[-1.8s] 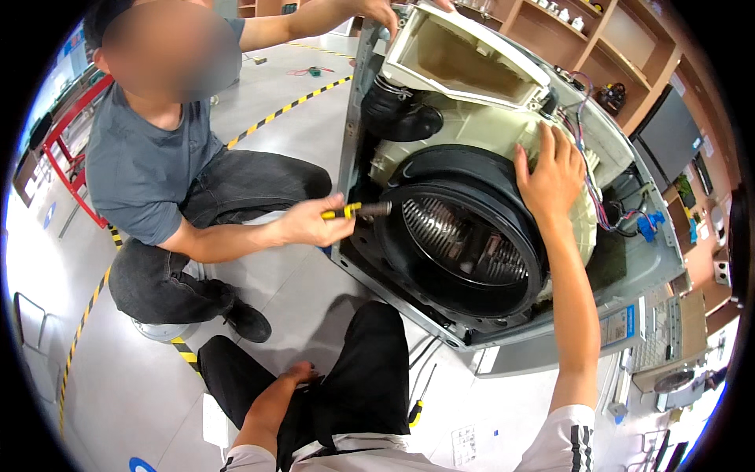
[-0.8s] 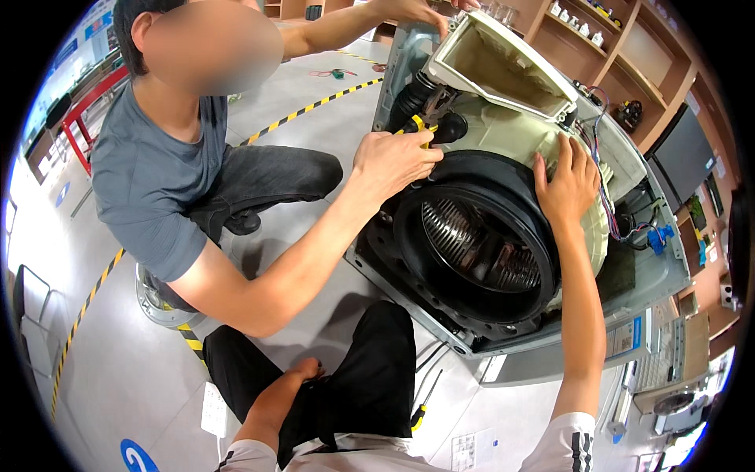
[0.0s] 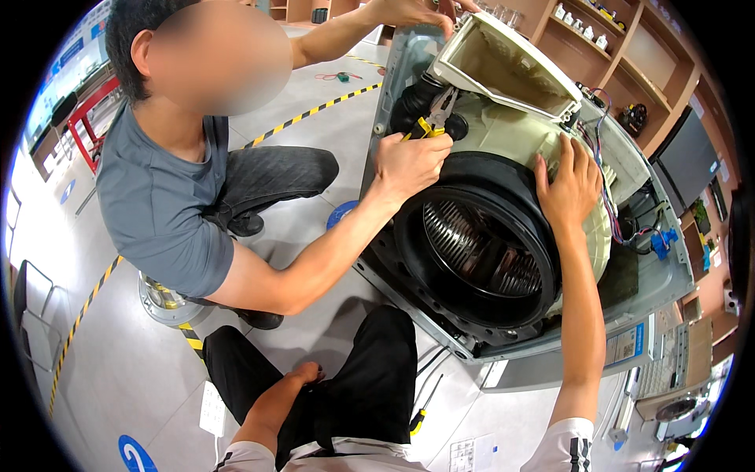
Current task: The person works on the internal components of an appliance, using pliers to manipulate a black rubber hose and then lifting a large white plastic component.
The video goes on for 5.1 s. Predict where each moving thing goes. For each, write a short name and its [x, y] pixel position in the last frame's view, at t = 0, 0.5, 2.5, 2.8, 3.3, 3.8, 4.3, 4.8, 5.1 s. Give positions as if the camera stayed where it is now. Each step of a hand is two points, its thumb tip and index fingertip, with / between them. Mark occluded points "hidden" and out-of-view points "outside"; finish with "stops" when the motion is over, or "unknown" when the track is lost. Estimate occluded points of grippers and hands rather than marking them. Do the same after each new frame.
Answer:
left hand: [321, 375]/[316, 369] [321, 373]/[317, 368] [323, 375]/[318, 369] [325, 374]/[320, 369] [324, 375]/[319, 369] [318, 375]/[315, 369] [320, 377]/[317, 370] [319, 392]/[312, 384] [338, 408]/[323, 385]

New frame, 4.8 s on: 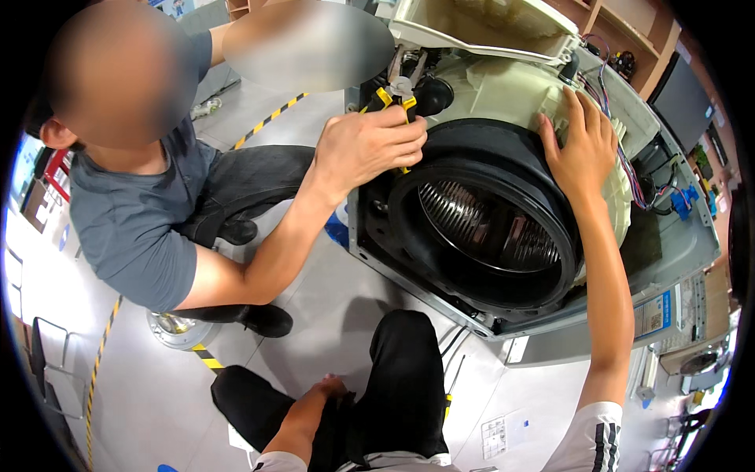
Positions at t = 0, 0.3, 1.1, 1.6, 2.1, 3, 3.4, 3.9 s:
left hand: [346, 388]/[339, 381] [367, 402]/[349, 380] [339, 419]/[334, 419] outside outside outside outside outside
right hand: [546, 115]/[567, 88] [558, 122]/[577, 93] [560, 146]/[583, 121] [554, 154]/[574, 121] [558, 162]/[579, 128] stops

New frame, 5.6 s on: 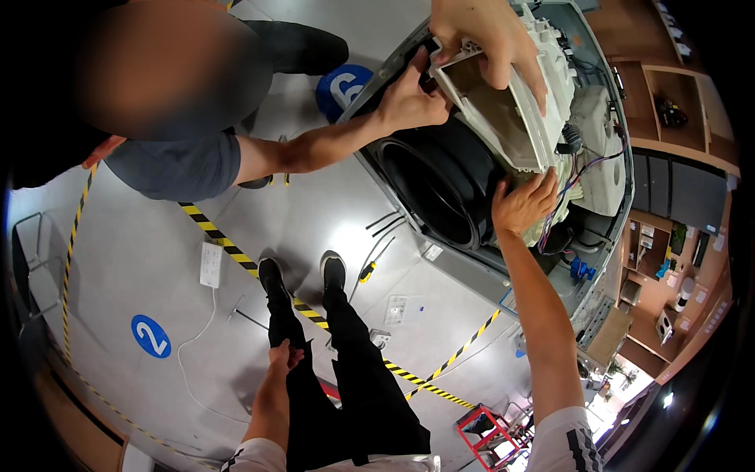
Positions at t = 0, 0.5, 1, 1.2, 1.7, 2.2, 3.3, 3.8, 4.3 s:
left hand: [288, 338]/[294, 347] [298, 342]/[304, 352] [296, 343]/[302, 353] [296, 343]/[302, 352] [294, 342]/[301, 353] [291, 340]/[299, 350] [285, 343]/[291, 349] [249, 341]/[253, 345] [241, 337]/[244, 342]
right hand: [508, 177]/[546, 164] [510, 177]/[547, 167] [510, 178]/[548, 166] [511, 178]/[548, 165] [511, 175]/[548, 160] [508, 175]/[545, 160] [509, 174]/[544, 159] [485, 178]/[544, 157] [483, 190]/[540, 156]

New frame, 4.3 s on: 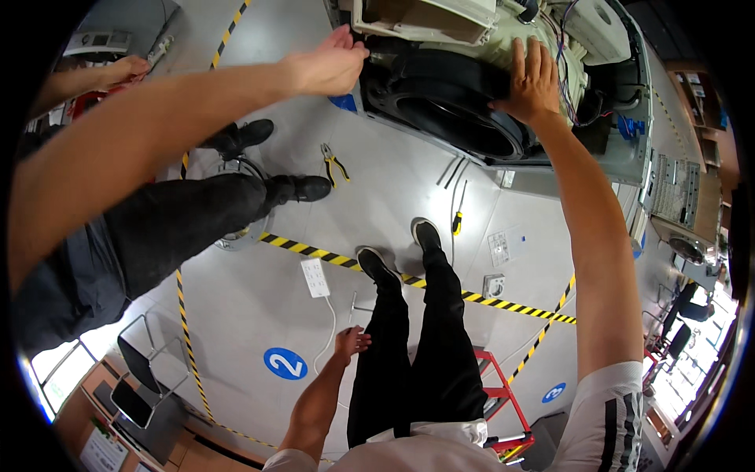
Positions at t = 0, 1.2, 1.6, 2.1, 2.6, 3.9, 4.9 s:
white plastic detergent dispenser housing: [427, 14] [427, 14] [427, 14] [427, 14] [427, 14] outside outside
left hand: [357, 325]/[362, 329] [353, 307]/[356, 312] [352, 316]/[355, 321] [370, 294]/[372, 299] [387, 287]/[388, 292] [388, 4]/outside [391, 11]/outside
right hand: [495, 96]/[518, 37] [494, 93]/[515, 40] [492, 95]/[512, 42] [487, 98]/[508, 43] [492, 85]/[500, 45] [488, 17]/[472, 38] [457, 10]/[451, 23]

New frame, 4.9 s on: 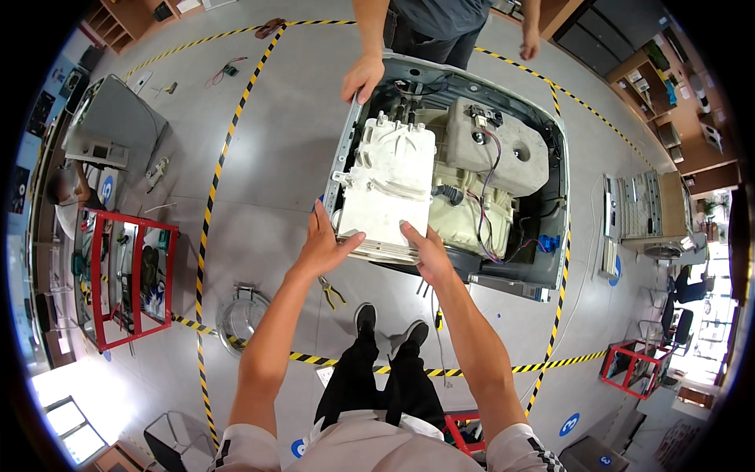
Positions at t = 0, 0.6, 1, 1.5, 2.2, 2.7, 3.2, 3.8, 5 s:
left hand: [363, 237]/[314, 203] [363, 241]/[317, 204] [371, 239]/[323, 203] [375, 236]/[327, 201] [331, 177]/[331, 198] [331, 181]/[330, 198] stops
right hand: [405, 223]/[404, 218] [404, 229]/[404, 222] [413, 228]/[410, 221] [440, 211]/[442, 213] [415, 105]/[423, 115] [404, 114]/[409, 116] [405, 109]/[409, 110] [411, 111]/[419, 107] [404, 102]/[411, 98]

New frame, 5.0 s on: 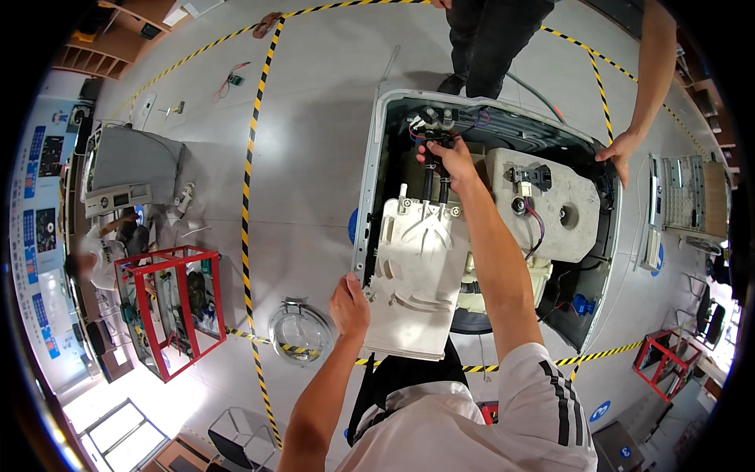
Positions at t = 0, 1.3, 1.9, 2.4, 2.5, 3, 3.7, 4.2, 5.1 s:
left hand: [351, 274]/[354, 282] [353, 272]/[355, 280] [351, 266]/[356, 275] [334, 265]/[349, 271] [330, 268]/[346, 268] [337, 302]/[345, 299] [381, 329]/[355, 301] [384, 329]/[351, 302] [368, 331]/[358, 308]
right hand: [428, 142]/[437, 131] [428, 133]/[433, 133] [472, 296]/[486, 274] [426, 318]/[432, 297] [426, 316]/[431, 295] [432, 312]/[434, 294] [437, 302]/[436, 286] [430, 306]/[430, 286] [440, 302]/[444, 287]

